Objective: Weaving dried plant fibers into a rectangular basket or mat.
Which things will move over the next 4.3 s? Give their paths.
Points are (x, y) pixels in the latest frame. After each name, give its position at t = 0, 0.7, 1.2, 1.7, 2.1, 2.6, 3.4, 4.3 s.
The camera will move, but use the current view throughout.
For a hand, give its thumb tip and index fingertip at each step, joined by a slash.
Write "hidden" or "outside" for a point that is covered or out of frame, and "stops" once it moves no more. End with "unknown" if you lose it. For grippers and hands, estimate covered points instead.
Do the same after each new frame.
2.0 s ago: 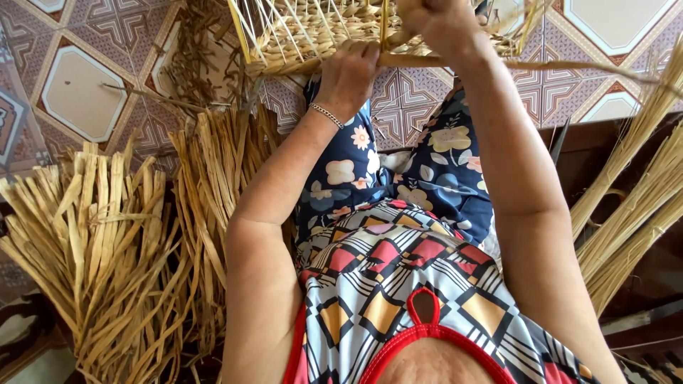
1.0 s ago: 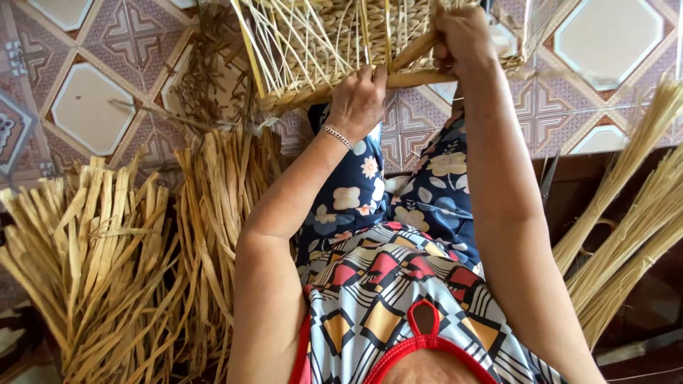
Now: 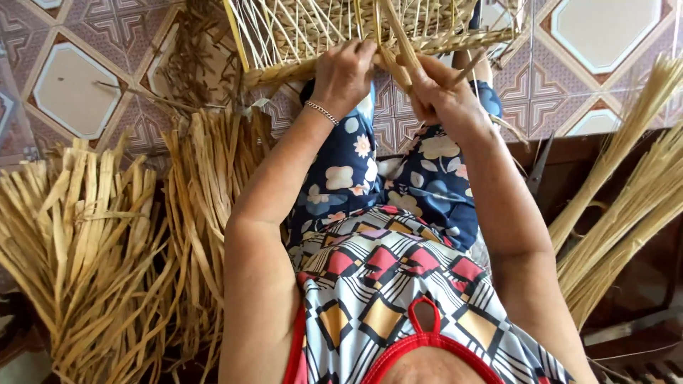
rectangular woven basket: (363, 23) (365, 12) (361, 21) (353, 11) (360, 9) (373, 1) (369, 7) (358, 3)
dried fiber weaving strands: (422, 75) (464, 91) (512, 79) (504, 100) (502, 101) (521, 84) (526, 88) (523, 96)
left hand: (370, 48)/(373, 45) (370, 54)/(376, 42) (381, 63)/(380, 43) (377, 53)/(382, 37) (380, 57)/(388, 38) (388, 61)/(400, 36) (384, 62)/(399, 34) (388, 67)/(400, 42)
right hand: (415, 73)/(396, 73) (523, 157)/(517, 145) outside/(681, 153) (467, 61)/(454, 68) (529, 65)/(521, 67) (534, 18)/(554, 17) (495, 38)/(520, 13) (478, 26)/(484, 31)

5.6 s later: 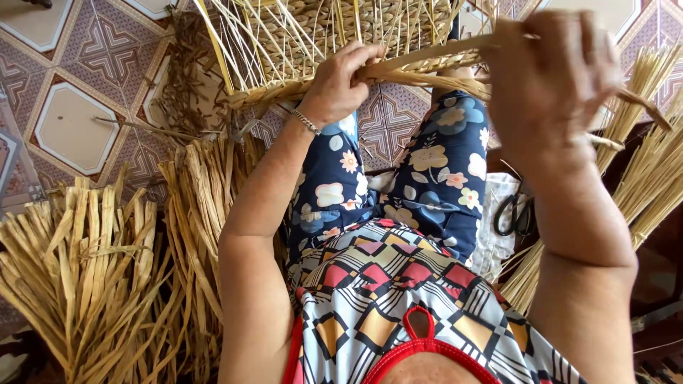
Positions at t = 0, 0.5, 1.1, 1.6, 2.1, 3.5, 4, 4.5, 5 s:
rectangular woven basket: (341, 32) (339, 36) (345, 43) (350, 46) (343, 43) (342, 42) (342, 46) (330, 37) (342, 38)
dried fiber weaving strands: (480, 69) (442, 58) (462, 85) (425, 119) (465, 94) (447, 85) (448, 101) (468, 103) (509, 90)
left hand: (367, 83)/(381, 57) (383, 74)/(373, 63) (376, 56)/(371, 51) (384, 51)/(377, 9) (379, 88)/(404, 68) (393, 54)/(387, 58) (401, 52)/(393, 37) (401, 53)/(406, 48) (401, 71)/(416, 60)
right hand: (483, 54)/(492, 49) (511, 49)/(518, 36) (392, 70)/(414, 72) (383, 124)/(401, 110) (433, 91)/(434, 90) (407, 70)/(430, 76) (447, 102)/(458, 92) (474, 110)/(483, 106) (465, 72)/(470, 77)

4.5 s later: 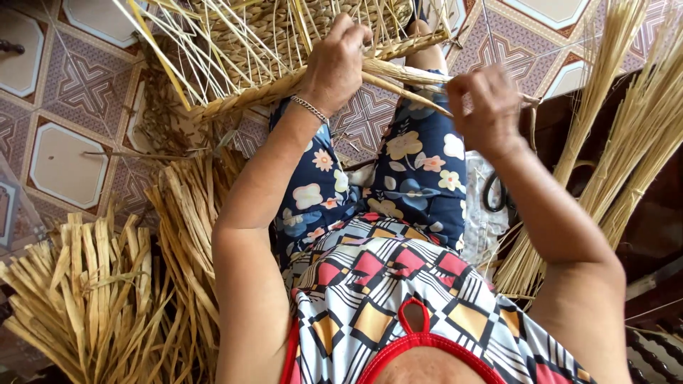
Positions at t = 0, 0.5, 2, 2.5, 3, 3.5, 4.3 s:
rectangular woven basket: (288, 37) (297, 38) (285, 46) (290, 54) (289, 52) (279, 77) (311, 63)
dried fiber weaving strands: (438, 85) (472, 68) (428, 83) (425, 97) (431, 96) (425, 76) (396, 77)
left hand: (363, 43)/(367, 37) (363, 63)/(377, 50) (371, 46)/(358, 49) (380, 52)/(361, 55) (372, 48)/(357, 51) (356, 53)/(338, 25) (211, 172)/(209, 171)
right hand: (445, 92)/(453, 86) (424, 57)/(430, 61) (402, 67)/(425, 75) (397, 87)/(418, 92) (382, 80)/(379, 54) (376, 70)/(365, 46) (374, 66)/(370, 38)

